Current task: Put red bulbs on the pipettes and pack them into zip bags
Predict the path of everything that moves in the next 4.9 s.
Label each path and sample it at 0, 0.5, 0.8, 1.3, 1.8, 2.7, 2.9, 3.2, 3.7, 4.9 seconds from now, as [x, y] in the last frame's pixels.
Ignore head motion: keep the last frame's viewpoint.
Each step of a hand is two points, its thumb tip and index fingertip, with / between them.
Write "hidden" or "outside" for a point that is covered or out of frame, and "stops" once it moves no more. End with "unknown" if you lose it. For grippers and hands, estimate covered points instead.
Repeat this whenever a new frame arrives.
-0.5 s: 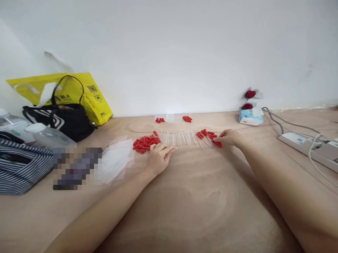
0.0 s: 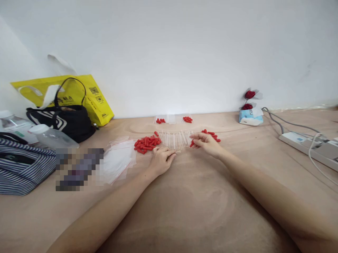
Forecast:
clear glass pipette: [172, 152] [174, 154] [175, 155] [174, 155] [175, 157] [175, 158] [176, 159] [175, 157] [174, 153] hidden
red rubber bulb: [192, 144] [185, 153] [185, 153] [186, 154] [186, 157] [186, 158] [187, 159] [185, 157] [185, 153] [204, 132]
right hand: [194, 140]/[192, 138] [185, 155]/[182, 155] [185, 155]/[181, 155] [185, 156]/[183, 157] [185, 158]/[182, 158] [184, 160]/[182, 158] [185, 160]/[183, 159] [182, 159]/[181, 158] [182, 156]/[179, 153] [202, 144]/[203, 145]

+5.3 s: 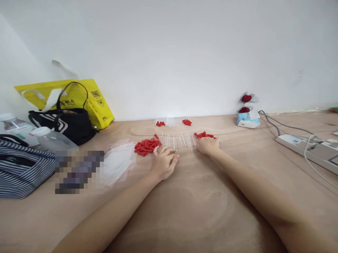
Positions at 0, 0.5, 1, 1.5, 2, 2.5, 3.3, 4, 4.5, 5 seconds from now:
clear glass pipette: hidden [172, 146] [166, 151] [168, 154] [171, 155] [172, 155] [174, 157] stops
red rubber bulb: hidden [217, 148] [215, 145] [204, 145] [187, 157] [184, 154] [185, 156] stops
left hand: [178, 156]/[178, 161] [172, 146]/[177, 149] [169, 152]/[173, 150] [172, 154]/[173, 154] [171, 155]/[173, 157] [172, 155]/[174, 156] [174, 157]/[176, 158] [175, 158]/[178, 159] stops
right hand: [200, 143]/[202, 147] [172, 154]/[173, 159] [217, 143]/[219, 146] [205, 145]/[203, 139] [186, 159]/[186, 158] [183, 156]/[181, 156] [184, 158]/[182, 158] [181, 158]/[180, 159] stops

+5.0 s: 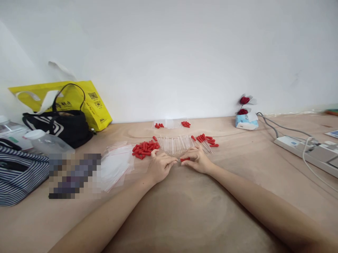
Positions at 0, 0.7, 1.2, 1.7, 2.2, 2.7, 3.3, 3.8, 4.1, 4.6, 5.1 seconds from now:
clear glass pipette: [174, 161] [207, 141] hidden hidden hidden hidden hidden hidden hidden hidden hidden
red rubber bulb: [185, 160] [202, 130] [200, 136] hidden hidden hidden hidden hidden hidden hidden hidden
clear glass pipette: hidden hidden hidden [198, 148] [199, 150] [201, 150] [166, 155] [167, 159] [167, 159] [165, 157] [171, 154]
red rubber bulb: hidden hidden hidden hidden hidden hidden hidden hidden hidden [218, 141] [191, 146]
left hand: [176, 161]/[178, 163] [172, 156]/[177, 156] [172, 157]/[176, 160] [172, 157]/[177, 161] [173, 158]/[177, 161] [174, 158]/[177, 161] [168, 148]/[170, 152] [171, 151]/[172, 154] [171, 151]/[172, 155] [167, 150]/[171, 150] [173, 155]/[175, 152]
right hand: [181, 164]/[181, 162] [202, 133]/[200, 130] [196, 140]/[198, 135] [197, 140]/[198, 142] [197, 143]/[198, 144] [194, 137]/[198, 143] [185, 154]/[192, 159] [204, 146]/[209, 154] [207, 141]/[213, 147] [216, 147]/[216, 145] [195, 148]/[192, 145]

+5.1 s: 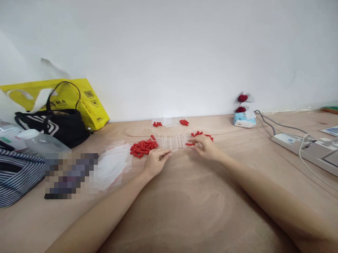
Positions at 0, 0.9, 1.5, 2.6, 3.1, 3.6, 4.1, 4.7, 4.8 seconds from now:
clear glass pipette: [169, 153] [171, 156] [171, 160] [173, 160] [173, 164] [173, 157] [202, 140] hidden hidden
red rubber bulb: [189, 144] [182, 155] [181, 160] [184, 161] [183, 163] [185, 153] [200, 128] [198, 134] hidden
left hand: [171, 154]/[173, 151] [172, 157]/[174, 155] [173, 160]/[177, 159] [174, 161]/[178, 162] [175, 163]/[178, 166] [174, 158]/[177, 160] [177, 162]/[179, 161] [176, 162]/[179, 166] [177, 162]/[179, 166]
right hand: [193, 146]/[190, 143] [181, 157]/[180, 158] [181, 163]/[177, 161] [182, 163]/[181, 163] [181, 166]/[181, 166] [180, 158]/[181, 154] [199, 131]/[199, 129] [194, 139]/[198, 142] [196, 142]/[198, 145]

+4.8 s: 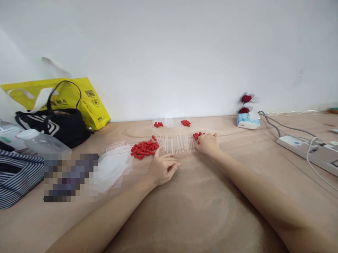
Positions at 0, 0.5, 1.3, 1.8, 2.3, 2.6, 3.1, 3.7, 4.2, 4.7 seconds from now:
clear glass pipette: hidden hidden [157, 145] [167, 151] [171, 153] [171, 154] [172, 155] [172, 159] stops
red rubber bulb: hidden hidden hidden [214, 136] [185, 150] [183, 153] [183, 153] [184, 159] [183, 160] [183, 161]
left hand: [178, 164]/[180, 168] [179, 165]/[180, 169] [161, 146]/[164, 147] [168, 152]/[172, 151] [170, 155]/[173, 154] [169, 155]/[173, 155] [168, 156]/[173, 154] [166, 161]/[175, 159] stops
right hand: [198, 144]/[200, 147] [198, 146]/[197, 148] [191, 144]/[192, 144] [208, 137]/[209, 139] [187, 152]/[184, 150] [183, 155]/[179, 154] [183, 155]/[179, 155] [181, 161]/[181, 162] [181, 163]/[179, 162] [180, 163]/[177, 162]

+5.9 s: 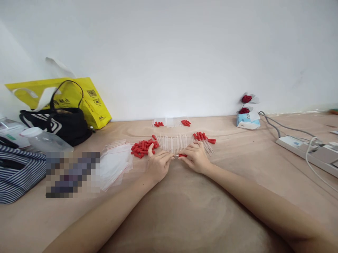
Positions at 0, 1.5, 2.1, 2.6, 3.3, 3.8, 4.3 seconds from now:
clear glass pipette: [172, 156] [210, 142] hidden hidden hidden hidden hidden
red rubber bulb: [182, 155] [207, 130] hidden hidden hidden hidden hidden
red rubber bulb: [212, 141] [212, 141] [211, 141] [172, 153] [164, 150] [166, 151] [167, 152]
left hand: [172, 157]/[176, 158] [175, 158]/[177, 152] [176, 159]/[178, 159] [171, 152]/[173, 150] [169, 152]/[168, 153] [170, 154]/[170, 153] [170, 154]/[171, 152]
right hand: [179, 158]/[178, 156] [205, 132]/[207, 132] [207, 138]/[208, 140] [174, 155]/[175, 157] [196, 143]/[196, 144] stops

